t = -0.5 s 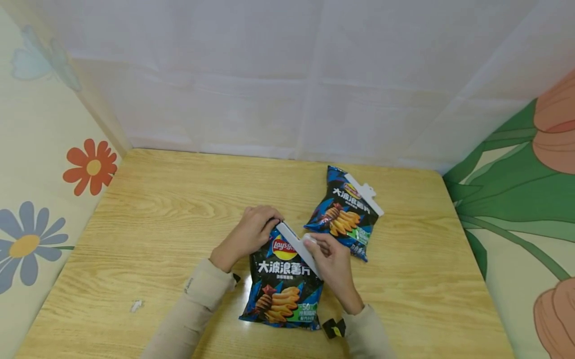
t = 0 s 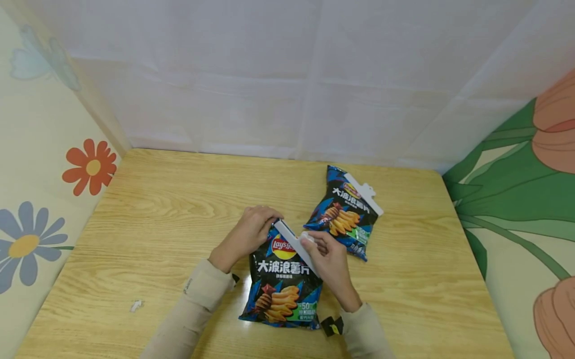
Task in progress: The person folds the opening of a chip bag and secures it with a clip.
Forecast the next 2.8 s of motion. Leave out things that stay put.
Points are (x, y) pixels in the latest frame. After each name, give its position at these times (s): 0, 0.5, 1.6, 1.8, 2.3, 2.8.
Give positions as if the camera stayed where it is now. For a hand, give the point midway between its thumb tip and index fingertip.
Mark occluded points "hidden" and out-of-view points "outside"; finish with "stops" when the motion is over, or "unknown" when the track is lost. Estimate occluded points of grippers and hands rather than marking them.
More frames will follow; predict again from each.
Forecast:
blue and black Lay's chip bag: (283, 275) (282, 275) (282, 271) (280, 263) (273, 241) (270, 218)
white plastic bag clip: (299, 246) (301, 247) (298, 242) (296, 236) (289, 214) (286, 195)
left hand: (288, 220) (290, 220) (262, 215) (260, 220) (259, 226) (256, 210)
right hand: (312, 237) (315, 244) (316, 247) (314, 241) (307, 220) (303, 199)

